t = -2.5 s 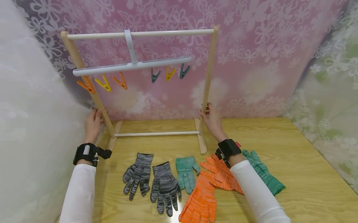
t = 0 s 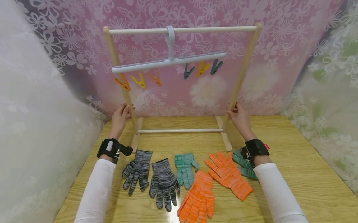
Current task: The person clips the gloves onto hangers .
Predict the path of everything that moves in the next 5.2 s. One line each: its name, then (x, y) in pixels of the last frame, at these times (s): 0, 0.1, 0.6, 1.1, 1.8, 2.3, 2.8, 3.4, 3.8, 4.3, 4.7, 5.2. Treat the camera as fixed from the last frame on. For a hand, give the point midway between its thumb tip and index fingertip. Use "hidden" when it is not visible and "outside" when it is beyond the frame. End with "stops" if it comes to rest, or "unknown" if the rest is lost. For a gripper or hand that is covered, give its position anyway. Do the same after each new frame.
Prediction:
wooden drying rack with white rails: (183, 30) (186, 30) (195, 30) (202, 30) (207, 30) (211, 30) stops
pale blue hanger with colored clips: (171, 62) (173, 62) (181, 62) (187, 62) (190, 63) stops
left hand: (134, 105) (135, 105) (141, 106) (146, 106) (149, 107) (150, 107) (150, 107) (150, 107) (150, 108) (139, 114) (139, 124) (147, 136)
right hand: (229, 107) (231, 107) (238, 108) (243, 109) (246, 109) (248, 109) (248, 108) (253, 104) (249, 92) (184, 98) (152, 93) (146, 87)

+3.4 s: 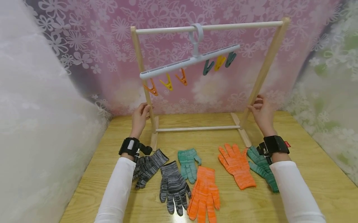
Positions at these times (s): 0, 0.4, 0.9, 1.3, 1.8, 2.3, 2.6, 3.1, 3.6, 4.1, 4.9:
gray and black striped glove: (149, 167) (149, 167) (149, 167) (149, 167) (149, 167) (149, 167) (149, 167) (150, 166) (147, 161) (147, 155) (155, 141)
left hand: (153, 105) (153, 105) (142, 111) (142, 121) (151, 132) (156, 153) (157, 156) (158, 157) (156, 149) (158, 140) (163, 127)
right hand: (254, 100) (249, 88) (185, 94) (155, 90) (148, 85) (150, 86) (151, 86) (155, 87) (161, 91) stops

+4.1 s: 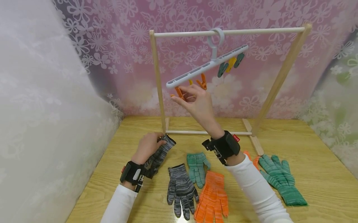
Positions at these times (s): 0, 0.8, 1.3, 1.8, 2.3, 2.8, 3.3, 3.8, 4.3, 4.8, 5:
gray and black striped glove: (159, 154) (169, 141) (172, 138) (175, 133) (175, 128) (176, 126) (178, 126) (179, 124) stops
left hand: (169, 141) (175, 128) (176, 121) (176, 115) (174, 111) (174, 108) (174, 106) (174, 102) (174, 102) (174, 103) (175, 105)

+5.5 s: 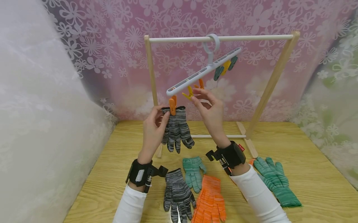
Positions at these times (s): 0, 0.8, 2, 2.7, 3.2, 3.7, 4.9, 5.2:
gray and black striped glove: (177, 128) (180, 127) (186, 128) stops
gray and black striped glove: (178, 193) (178, 193) (178, 193) (178, 193) (180, 192) (180, 192) (173, 169) (170, 165)
left hand: (172, 110) (172, 117) (173, 148) (176, 163) (175, 173) (174, 176) (172, 153) (171, 148)
right hand: (195, 94) (188, 92) (191, 92) (192, 92) (193, 92) stops

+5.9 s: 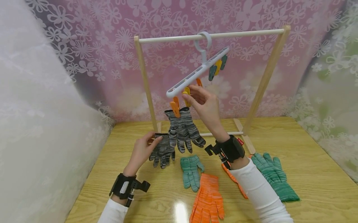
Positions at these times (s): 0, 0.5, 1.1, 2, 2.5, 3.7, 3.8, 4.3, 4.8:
gray and black striped glove: (163, 149) (164, 143) (168, 132) (169, 128) (185, 121) (192, 116) stops
left hand: (164, 136) (165, 128) (170, 119) (173, 113) (174, 114) (179, 108) (181, 107) (178, 104) (180, 103)

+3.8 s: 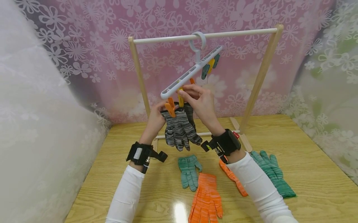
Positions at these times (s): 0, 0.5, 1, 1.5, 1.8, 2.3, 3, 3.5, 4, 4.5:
left hand: (178, 106) (175, 104) (176, 103) (175, 109) (173, 113) (175, 118) (172, 121) (171, 126) (169, 127) (169, 129)
right hand: (183, 91) (183, 91) (183, 92) (184, 93) (186, 93) (198, 85) (190, 82) stops

